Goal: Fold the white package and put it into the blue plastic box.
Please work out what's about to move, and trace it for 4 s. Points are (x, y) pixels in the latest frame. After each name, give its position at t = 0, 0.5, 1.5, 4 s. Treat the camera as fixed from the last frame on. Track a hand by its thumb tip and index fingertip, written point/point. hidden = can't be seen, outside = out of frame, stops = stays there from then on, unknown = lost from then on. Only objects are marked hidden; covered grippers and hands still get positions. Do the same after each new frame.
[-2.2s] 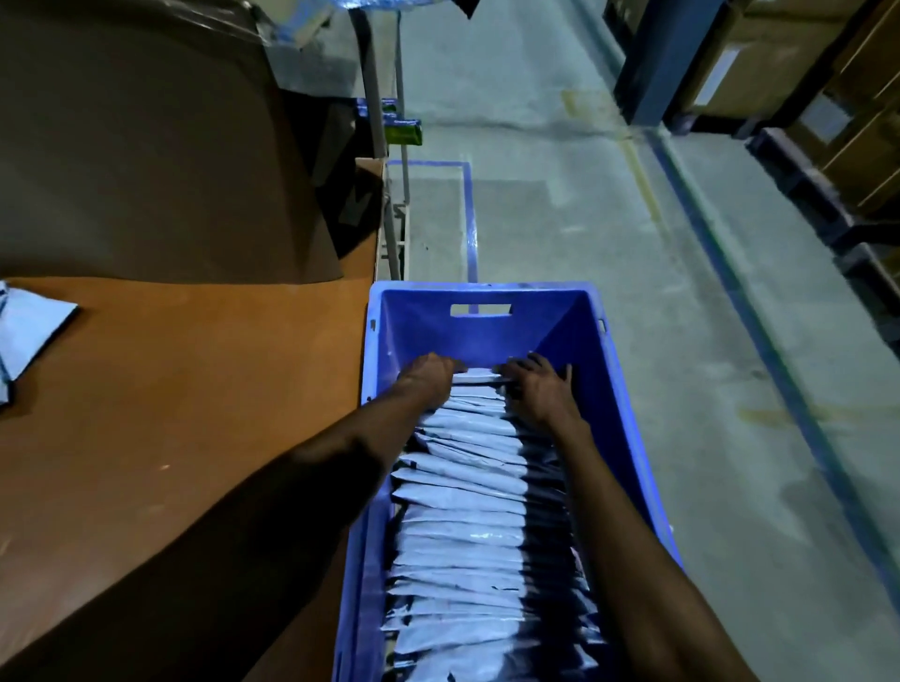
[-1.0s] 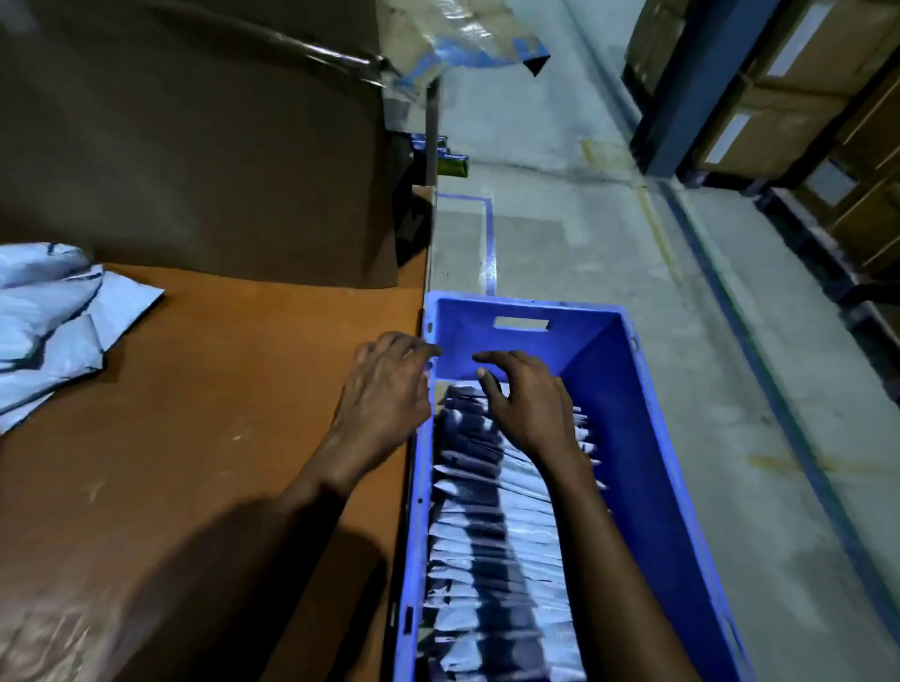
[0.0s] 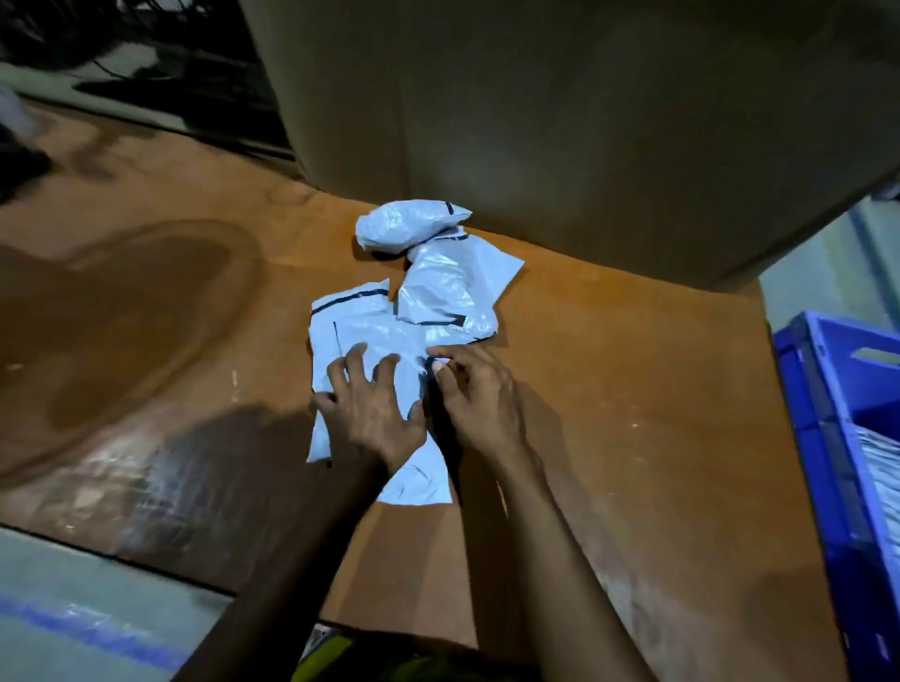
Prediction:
white plastic package with black stripe: (404, 422) (475, 450) (534, 437) (515, 420)
left hand: (416, 410)/(390, 369) (466, 407)/(492, 388) (496, 416)/(505, 409) (460, 381)/(451, 357)
right hand: (441, 364)/(431, 352) (527, 362)/(515, 349) (557, 417)/(558, 424) (508, 416)/(499, 383)

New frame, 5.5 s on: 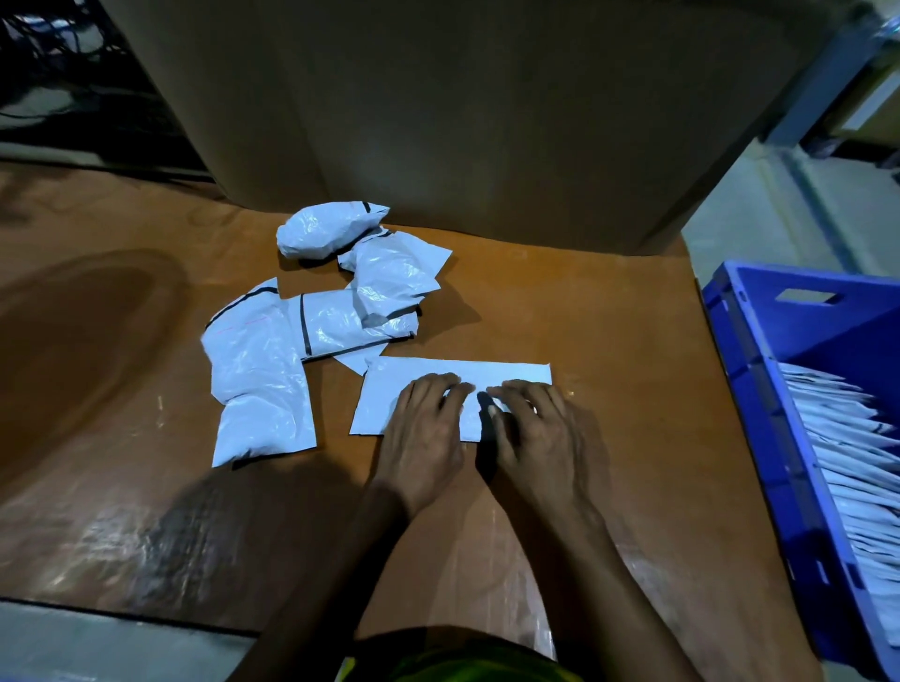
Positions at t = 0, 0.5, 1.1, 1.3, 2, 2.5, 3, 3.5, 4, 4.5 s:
left hand: (446, 421)/(463, 393) (452, 464)/(479, 428) (448, 410)/(463, 393) (432, 409)/(450, 403) (389, 417)/(412, 401) (429, 393)/(436, 362) (435, 393)/(433, 353) stops
right hand: (504, 411)/(498, 399) (513, 438)/(510, 421) (498, 406)/(497, 403) (496, 418)/(501, 421) (483, 407)/(491, 409) (462, 384)/(458, 371) (456, 393)/(454, 364) (457, 377)/(457, 348) (452, 370)/(447, 339) (473, 379)/(467, 351)

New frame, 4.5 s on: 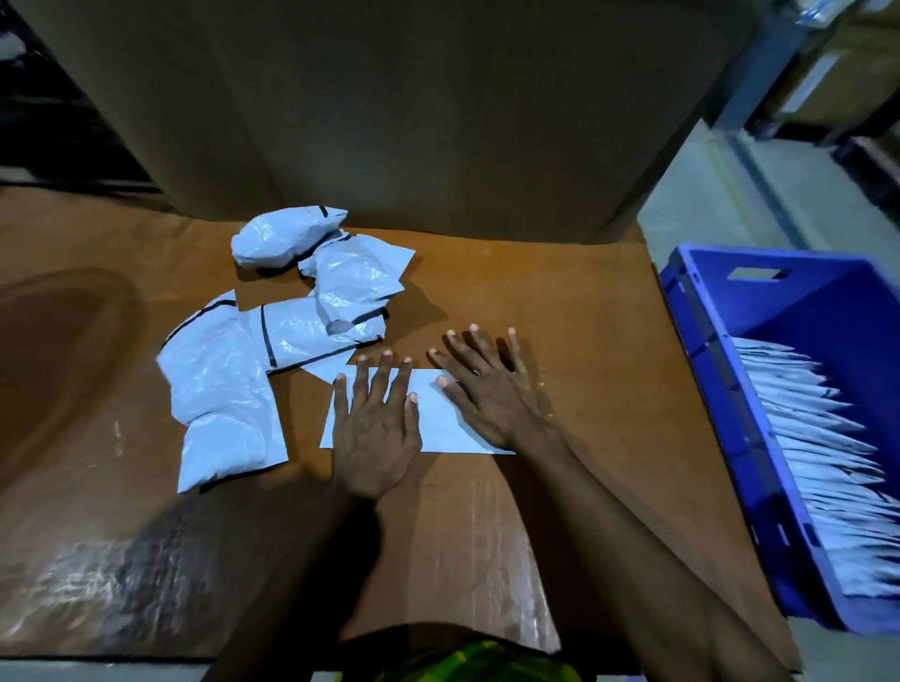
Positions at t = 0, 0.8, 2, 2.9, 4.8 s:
white plastic package with black stripe: (422, 411) (422, 409) (427, 409) (431, 408) (452, 387)
left hand: (408, 395)/(402, 359) (441, 387)/(440, 349) (389, 380)/(377, 344) (411, 384)/(406, 345) (444, 384)/(444, 345)
right hand: (442, 378)/(435, 350) (466, 391)/(465, 358) (456, 377)/(466, 347) (420, 388)/(421, 354) (463, 378)/(470, 347)

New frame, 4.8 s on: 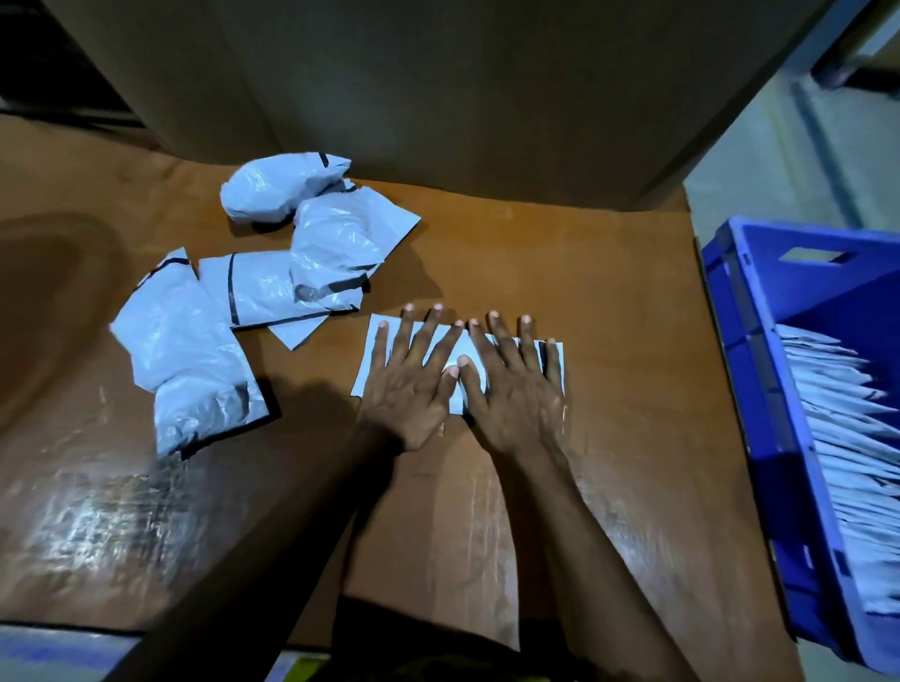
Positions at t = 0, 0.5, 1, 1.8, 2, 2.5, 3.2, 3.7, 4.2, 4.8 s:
right hand: (472, 360)/(482, 325) (398, 353)/(388, 318) (415, 350)/(402, 335) (469, 352)/(478, 320) (457, 365)/(471, 332) (507, 363)/(515, 334) (462, 360)/(479, 327) (403, 357)/(406, 322) (460, 365)/(461, 332) (472, 373)/(471, 348)

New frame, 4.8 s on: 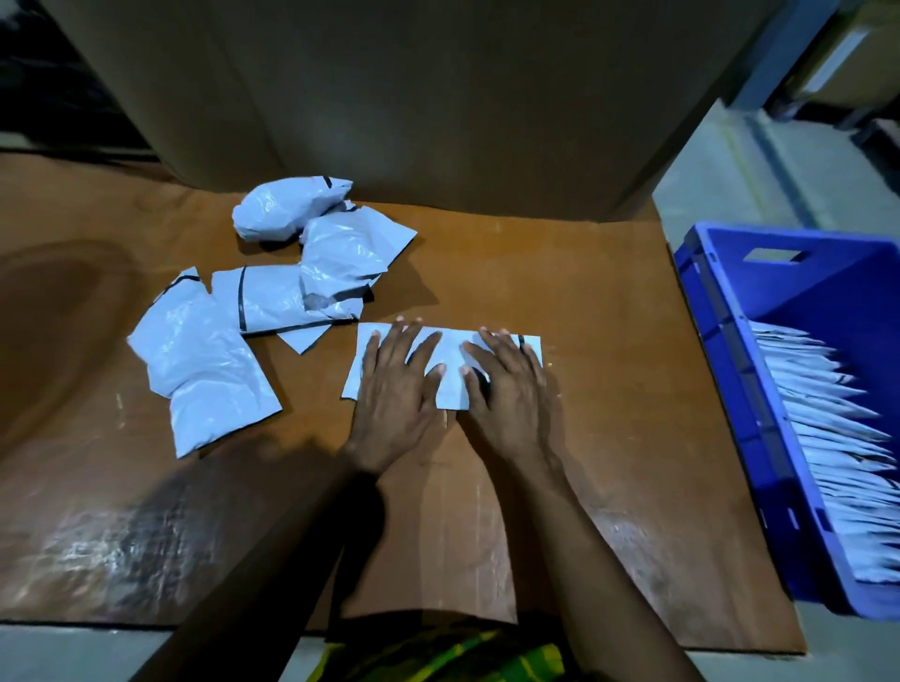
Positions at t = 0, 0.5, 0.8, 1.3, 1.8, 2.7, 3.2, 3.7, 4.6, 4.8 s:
white plastic package with black stripe: (443, 367) (445, 366) (446, 366) (450, 369) (441, 357) (469, 372) (472, 378) (497, 367) outside (822, 284)
left hand: (436, 364)/(436, 335) (448, 380)/(462, 360) (425, 381)/(444, 348) (377, 395)/(404, 357) (345, 373)/(364, 338) (454, 377)/(442, 332) (448, 392)/(446, 364) (454, 383)/(460, 368) (814, 263)/(819, 250) (754, 287)/(757, 278)
right hand: (471, 366)/(469, 344) (495, 372)/(497, 361) (486, 357)/(488, 353) (467, 391)/(482, 352) (540, 382)/(519, 359) (486, 378)/(485, 338) (491, 413)/(506, 375) (529, 381)/(541, 364) outside (828, 318)/(824, 301)

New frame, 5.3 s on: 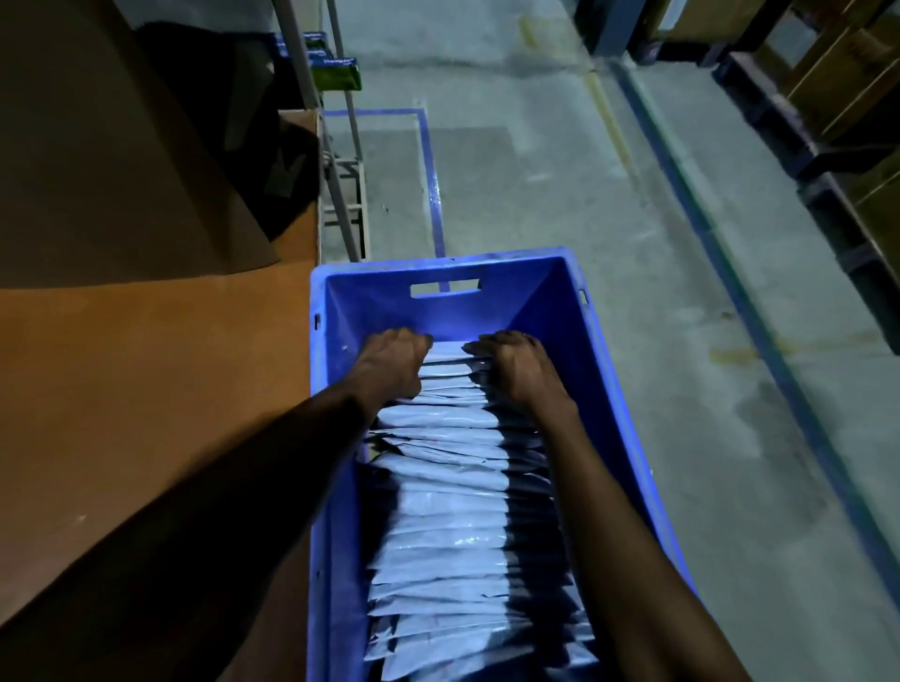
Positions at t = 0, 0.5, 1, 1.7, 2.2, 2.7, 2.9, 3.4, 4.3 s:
white plastic package with black stripe: (447, 350) (451, 357) (452, 353) (339, 452) hidden hidden hidden hidden hidden
left hand: (409, 376)/(422, 343) (414, 378)/(429, 344) (427, 370)/(436, 327) (125, 461)/(134, 400) outside outside outside outside outside
right hand: (479, 378)/(470, 348) (485, 377)/(475, 344) (472, 368)/(468, 337) (216, 483)/(232, 426) outside outside outside outside outside

